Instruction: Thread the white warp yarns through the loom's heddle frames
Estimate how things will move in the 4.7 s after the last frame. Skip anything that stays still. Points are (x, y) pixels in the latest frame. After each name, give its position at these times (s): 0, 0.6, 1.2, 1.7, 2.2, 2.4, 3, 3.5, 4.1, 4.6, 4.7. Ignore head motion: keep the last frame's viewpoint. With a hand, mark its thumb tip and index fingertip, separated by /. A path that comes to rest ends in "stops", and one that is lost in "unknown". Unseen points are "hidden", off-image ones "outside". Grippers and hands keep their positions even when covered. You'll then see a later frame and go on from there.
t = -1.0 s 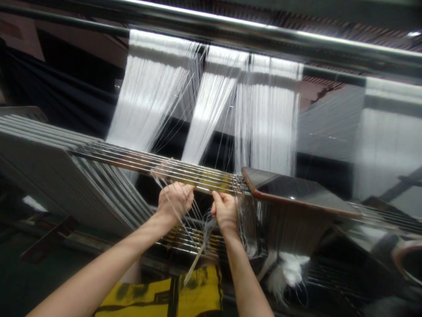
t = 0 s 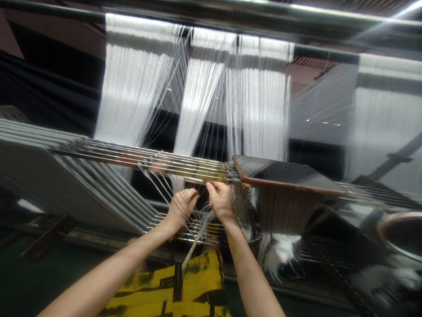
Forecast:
thin wooden stick: (191, 250) (194, 251) (192, 254) (190, 253) (190, 255) (188, 255) (204, 243) hidden hidden (144, 229) (144, 229)
bunch of white yarn ends: (206, 220) (190, 214) (187, 212) (184, 212) (180, 217) (178, 215) (199, 239) (166, 283) hidden hidden hidden
left hand: (197, 199)/(198, 199) (184, 206)/(184, 207) (180, 211)/(182, 211) (180, 215)/(182, 219) (177, 224)/(182, 223) (170, 227)/(173, 211) (196, 256)/(189, 274) (180, 271)/(180, 288) unknown
right hand: (208, 188)/(203, 185) (195, 204)/(188, 202) (193, 208)/(186, 207) (189, 212)/(184, 211) (184, 216)/(180, 216) (185, 219)/(178, 216) (209, 224)/(193, 227) (159, 229)/(161, 219) (218, 217)/(213, 214) (192, 286)/(188, 277) (210, 284)/(198, 264)

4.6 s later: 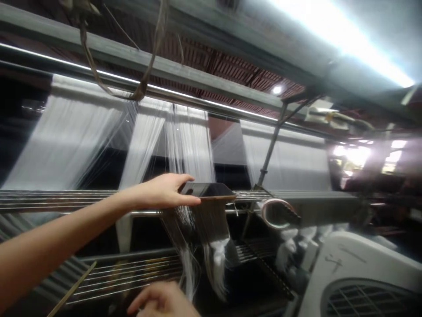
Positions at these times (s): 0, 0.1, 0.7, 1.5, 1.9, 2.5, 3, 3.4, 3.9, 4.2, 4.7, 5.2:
smartphone in a brown case: (206, 191) (207, 190) (135, 291) outside outside outside outside outside outside outside outside outside
left hand: (195, 198)/(194, 178) (197, 203)/(195, 180) outside/(123, 285) outside outside/(54, 308) (7, 310)/(73, 293) (29, 305)/(84, 282) (33, 294)/(90, 267) (25, 297)/(83, 280) (18, 299)/(79, 280) (17, 308)/(76, 281) (22, 307)/(79, 277)
right hand: outside/(127, 314) (144, 299)/(138, 292) (148, 313)/(145, 255) (68, 313)/(64, 281) outside/(92, 286) outside outside/(54, 316) outside outside outside outside outside

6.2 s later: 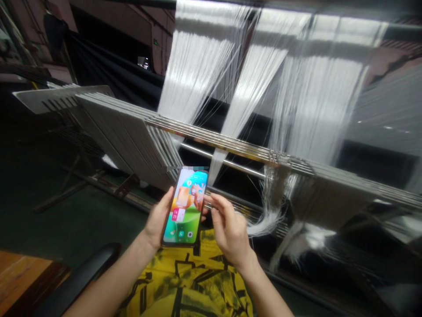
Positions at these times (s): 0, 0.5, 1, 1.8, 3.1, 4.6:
left hand: (178, 190)/(200, 191) (180, 190)/(199, 187) (180, 193)/(196, 190) (181, 196)/(200, 193) stops
right hand: (213, 212)/(210, 195) (210, 210)/(204, 194) (211, 217)/(206, 201) (208, 211)/(201, 193) (209, 208)/(205, 192) (212, 211)/(206, 196)

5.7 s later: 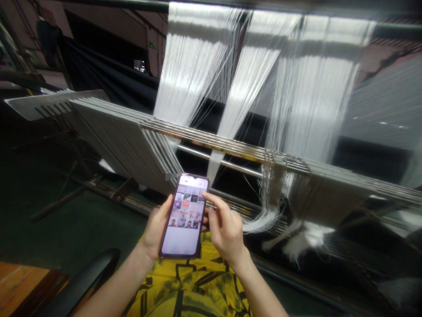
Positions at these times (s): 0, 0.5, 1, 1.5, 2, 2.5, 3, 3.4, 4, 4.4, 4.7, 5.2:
left hand: (179, 198)/(194, 193) (177, 197)/(199, 197) (177, 195)/(199, 192) (174, 192)/(197, 189) stops
right hand: (212, 211)/(204, 195) (215, 214)/(209, 200) (210, 225)/(203, 215) (199, 234)/(189, 216) (202, 237)/(192, 221) (200, 237)/(189, 221) (204, 239)/(195, 223) (205, 240)/(196, 227) (213, 235)/(205, 220) (211, 235)/(204, 222) stops

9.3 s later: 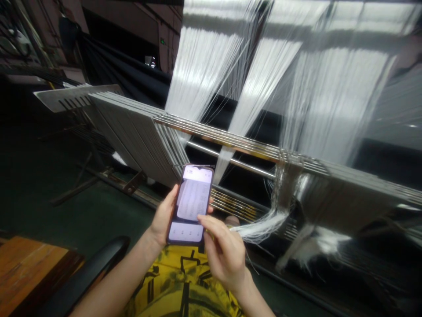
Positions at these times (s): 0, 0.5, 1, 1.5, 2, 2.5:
right hand: (210, 236)/(201, 221) (213, 229)/(208, 213) (215, 229)/(210, 213) (217, 228)/(211, 211) stops

